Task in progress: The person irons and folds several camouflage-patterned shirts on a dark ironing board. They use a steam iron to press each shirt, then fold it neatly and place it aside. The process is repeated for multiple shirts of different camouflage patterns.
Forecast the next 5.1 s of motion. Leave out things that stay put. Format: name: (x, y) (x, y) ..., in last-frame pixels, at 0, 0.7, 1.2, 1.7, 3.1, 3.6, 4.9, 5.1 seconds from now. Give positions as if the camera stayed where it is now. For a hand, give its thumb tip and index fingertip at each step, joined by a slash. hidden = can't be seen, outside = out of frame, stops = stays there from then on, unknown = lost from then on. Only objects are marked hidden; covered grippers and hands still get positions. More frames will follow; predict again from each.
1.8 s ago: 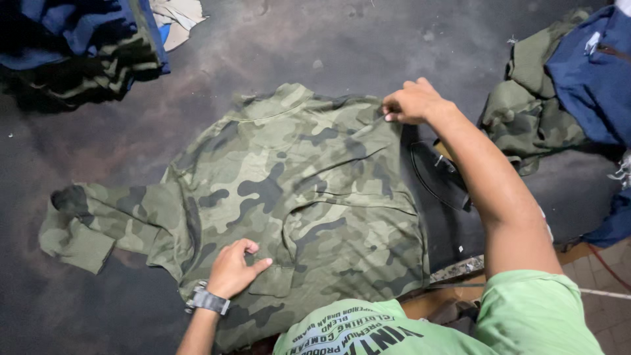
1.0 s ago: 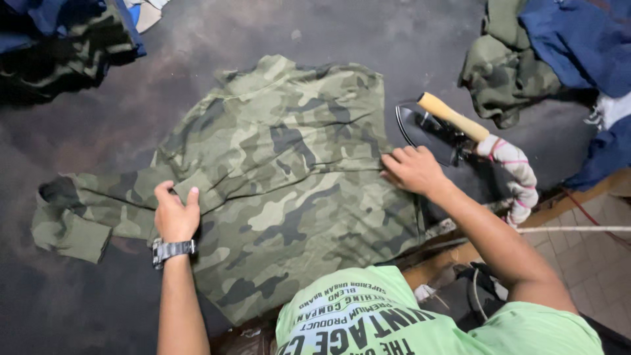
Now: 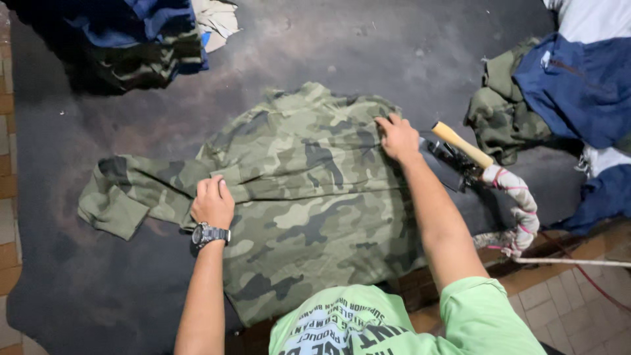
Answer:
camouflage zip-neck shirt: (308, 197) (306, 192) (322, 191) (349, 211) (313, 196) (313, 189) (310, 197) (308, 192)
left hand: (223, 180)/(221, 175) (199, 182)/(190, 182) (102, 212)/(81, 207) (104, 192)/(108, 178) (201, 168)/(190, 167) (237, 250)/(237, 234) (386, 147)/(369, 145) (387, 148)/(378, 148)
right hand: (386, 138)/(379, 120) (386, 127)/(381, 119) (340, 182)/(337, 156) (375, 193)/(370, 183) (392, 146)/(401, 142) (395, 149)/(395, 145) (421, 248)/(421, 250) (416, 261)/(415, 263)

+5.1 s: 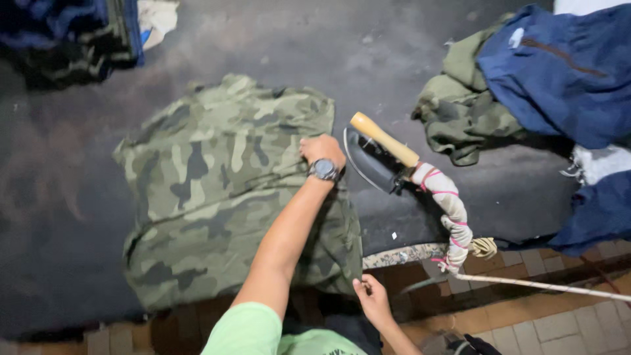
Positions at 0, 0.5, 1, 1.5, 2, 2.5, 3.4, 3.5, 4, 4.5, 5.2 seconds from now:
camouflage zip-neck shirt: (237, 192) (216, 200) (216, 184) (235, 191) (242, 197) (226, 184) (242, 182) (229, 189) (250, 192) (240, 182) (229, 188)
left hand: (330, 152)/(323, 152) (258, 139)/(259, 145) (269, 126)/(251, 101) (283, 98)/(279, 116) (284, 92)/(280, 90) (268, 145)/(263, 123) (218, 291)/(217, 297) (210, 295)/(214, 302) (176, 174)/(173, 187) (225, 159)/(209, 157) (180, 129)/(177, 132)
right hand: (356, 280)/(356, 281) (288, 321)/(285, 306) (304, 279)/(307, 275) (310, 279)/(324, 273) (316, 281)/(330, 281) (312, 291)/(326, 285) (244, 337)/(244, 308) (216, 344)/(216, 307) (226, 317)/(231, 305) (269, 302)/(273, 296) (210, 135)/(221, 136)

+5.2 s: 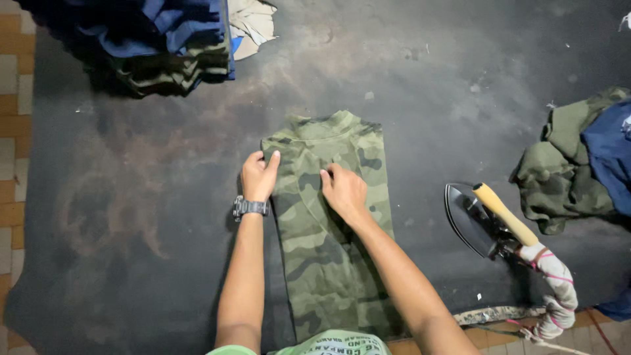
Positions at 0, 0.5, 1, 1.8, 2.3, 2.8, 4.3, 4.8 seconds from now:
camouflage zip-neck shirt: (330, 227) (329, 223) (334, 226) (347, 219) (350, 239) (362, 258) (347, 200) (340, 184)
left hand: (277, 157)/(268, 158) (326, 189)/(317, 162) (326, 209)/(315, 182) (312, 317)/(298, 311) (332, 349)/(327, 342) outside (280, 177)/(283, 170) (284, 146)/(279, 132)
right hand: (321, 171)/(327, 172) (340, 172)/(345, 173) (341, 194)/(349, 173) (399, 311)/(402, 306) (389, 333)/(387, 327) outside (423, 155)/(418, 151) (383, 129)/(385, 126)

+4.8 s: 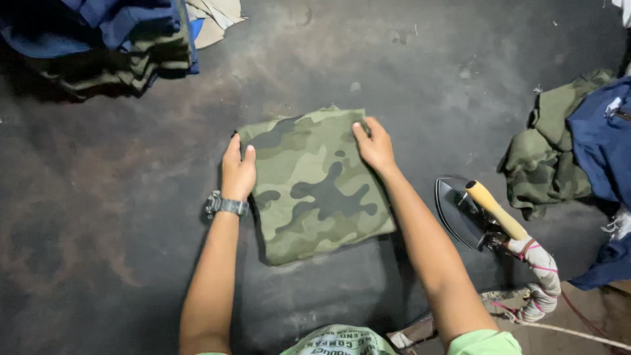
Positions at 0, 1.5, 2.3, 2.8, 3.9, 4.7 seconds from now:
camouflage zip-neck shirt: (315, 185) (342, 224) (332, 226) (329, 240) (321, 218) (339, 237)
steam iron with wooden handle: (475, 215) (476, 196) (345, 161) (289, 191) (297, 235) (452, 226)
left hand: (253, 149)/(246, 133) (307, 298)/(298, 288) (297, 300)/(300, 295) (310, 295)/(315, 294) (292, 298)/(294, 294) (263, 254)/(260, 252)
right hand: (358, 125)/(360, 121) (496, 204)/(516, 187) (353, 186)/(365, 161) (301, 213)/(301, 190) (321, 271)/(317, 245) (478, 248)/(491, 237)

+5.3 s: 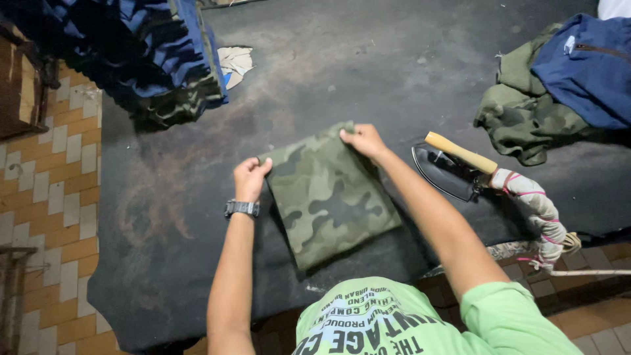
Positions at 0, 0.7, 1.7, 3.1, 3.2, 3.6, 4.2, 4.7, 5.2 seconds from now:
camouflage zip-neck shirt: (330, 197) (309, 184) (316, 196) (306, 181) (309, 182) stops
steam iron with wooden handle: (454, 168) (454, 168) (454, 168) (411, 149) (385, 146) (309, 139) (360, 212) (281, 160) (314, 222)
left hand: (270, 159)/(267, 165) (277, 249)/(279, 238) (256, 161)/(260, 173) (285, 234)/(279, 240) (286, 232)/(280, 240) (294, 232)/(278, 232) (292, 234)/(279, 236) (297, 233)/(297, 238) (270, 249)/(271, 250)
right hand: (339, 131)/(342, 137) (379, 200)/(376, 197) (331, 126)/(335, 139) (407, 145)/(420, 136) (387, 147)/(394, 133) (302, 141)/(304, 121) (368, 214)/(368, 203) (274, 163)/(275, 145) (316, 227)/(308, 210)

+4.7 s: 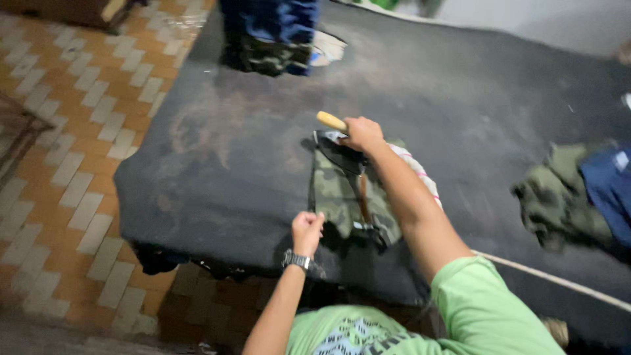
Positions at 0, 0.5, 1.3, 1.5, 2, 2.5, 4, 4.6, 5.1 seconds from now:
camouflage zip-neck shirt: (353, 192) (353, 192) (353, 192) (353, 192) (361, 196) (368, 198) (373, 58) (400, 58) (400, 58)
steam iron with wooden handle: (342, 146) (344, 213) (387, 231) (411, 229) (492, 237) stops
left hand: (321, 215)/(318, 221) (291, 215)/(291, 217) (291, 224)/(280, 217) (308, 221)/(293, 212) (307, 218)/(292, 212) (319, 212)/(316, 221) (330, 82)/(324, 82) (330, 189)/(324, 173) (338, 235)/(328, 221)
right hand: (338, 143)/(347, 129) (349, 216)/(350, 197) (391, 245)/(401, 228) (413, 236)/(425, 224) (438, 224)/(451, 222) (405, 225)/(413, 218) (401, 103)/(409, 101) (525, 173)/(530, 176) (620, 244)/outside

